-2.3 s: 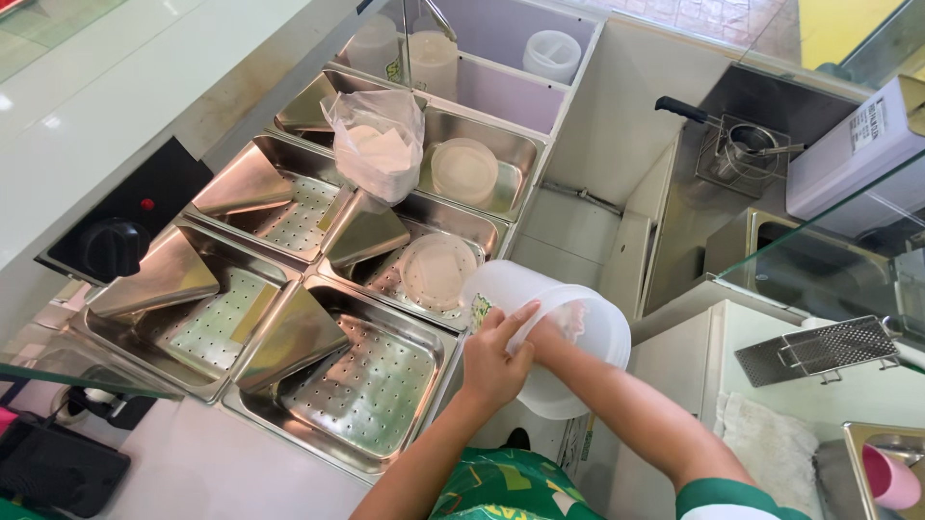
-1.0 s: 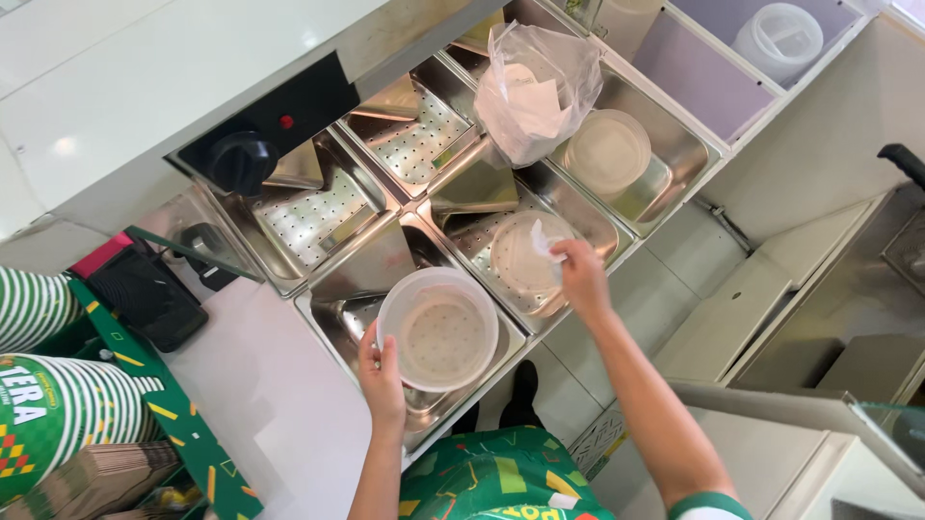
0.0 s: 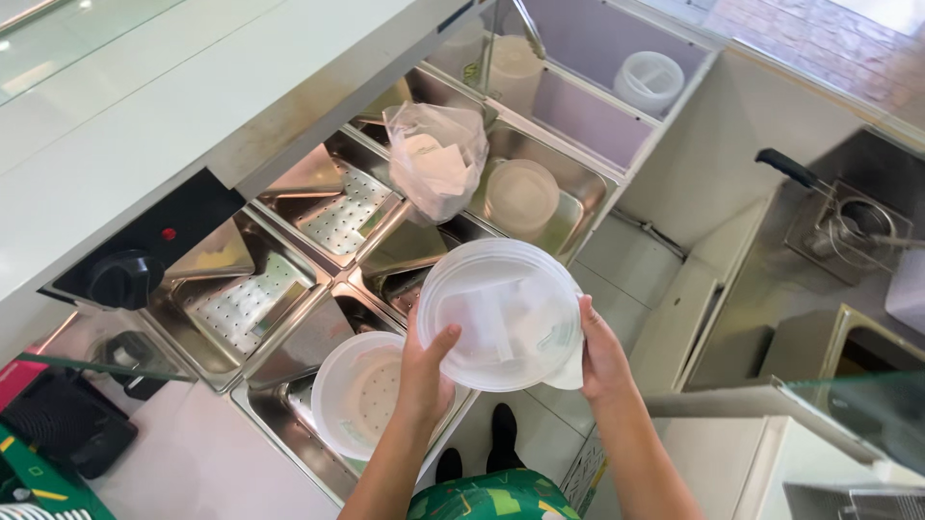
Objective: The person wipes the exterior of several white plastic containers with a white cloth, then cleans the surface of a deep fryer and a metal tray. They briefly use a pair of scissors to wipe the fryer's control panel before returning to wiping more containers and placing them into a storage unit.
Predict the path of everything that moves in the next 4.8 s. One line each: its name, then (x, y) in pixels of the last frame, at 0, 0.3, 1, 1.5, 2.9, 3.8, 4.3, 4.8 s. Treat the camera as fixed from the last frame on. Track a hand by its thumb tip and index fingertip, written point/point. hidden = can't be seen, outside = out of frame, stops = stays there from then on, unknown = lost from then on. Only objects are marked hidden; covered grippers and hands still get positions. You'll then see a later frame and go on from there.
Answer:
translucent plastic container with colorful label: (370, 394) (370, 394) (370, 394) (370, 394) (370, 394) (474, 321) (661, 160) (607, 44)
round translucent lid with handle: (500, 313) (493, 347) (482, 367) (512, 355) (366, 395) (514, 327) (695, 185) (614, 32)
white paper napkin: (546, 347) (614, 327) (543, 425) (515, 415) (464, 413) (543, 316) (686, 210) (687, 199)
left hand: (458, 328)/(429, 291) (468, 383)/(426, 326) (435, 423)/(389, 368) (455, 411)/(462, 370) (441, 407)/(415, 352) (460, 319)/(408, 268) (636, 216)/(615, 182) (578, 69)/(559, 71)
right hand: (587, 295)/(554, 286) (614, 337)/(612, 318) (562, 399)/(553, 370) (559, 443)/(564, 383) (496, 382)/(460, 388) (553, 308)/(533, 303) (698, 219)/(675, 212) (692, 186)/(679, 198)

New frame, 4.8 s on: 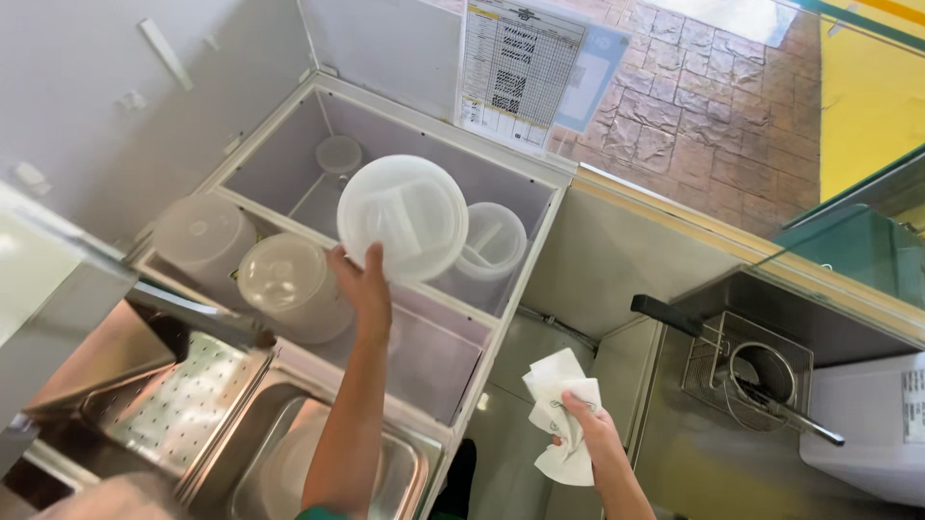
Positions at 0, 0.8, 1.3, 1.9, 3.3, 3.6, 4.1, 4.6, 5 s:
translucent plastic container with colorful label: (400, 231) (435, 218) (444, 193) stops
round translucent lid with handle: (403, 218) (437, 199) (445, 170) stops
white paper napkin: (564, 412) (525, 309) (520, 301) (561, 394) outside outside outside outside outside
translucent plastic container with worn label: (295, 287) (295, 287) (317, 258) (390, 338) outside outside hidden hidden hidden
left hand: (378, 249)/(356, 246) (432, 246)/(416, 250) (324, 291)/(303, 323) (413, 374)/(382, 348) outside outside outside outside outside
right hand: (567, 396)/(556, 402) (516, 303)/(508, 274) (527, 307)/(522, 290) (568, 389)/(547, 377) outside outside outside outside outside

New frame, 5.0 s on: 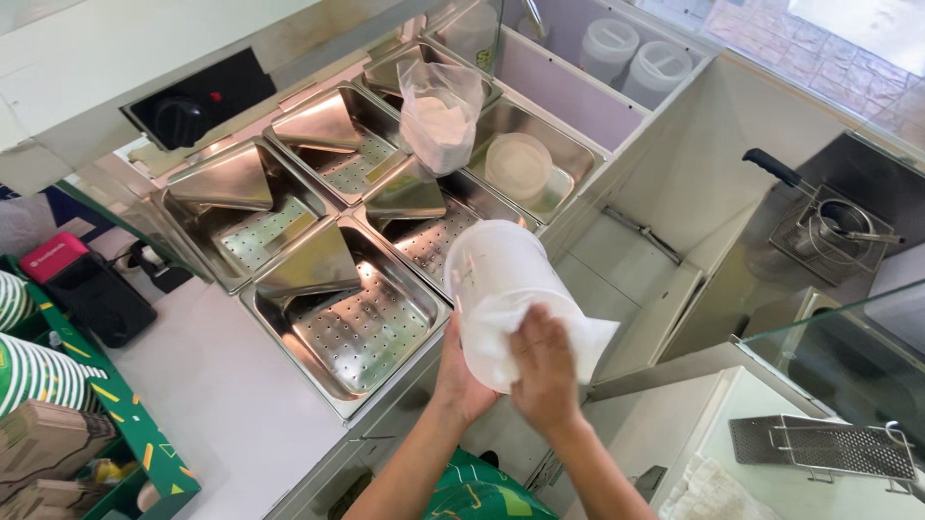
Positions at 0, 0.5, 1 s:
white paper napkin: (538, 335) (512, 328) (420, 264)
translucent plastic container with worn label: (509, 296) (407, 284) (381, 311)
left hand: (450, 314)/(504, 309) (392, 340)/(360, 286) (338, 348)/(332, 302)
right hand: (516, 370)/(509, 332) (522, 312)/(509, 295) (421, 280)/(417, 268)

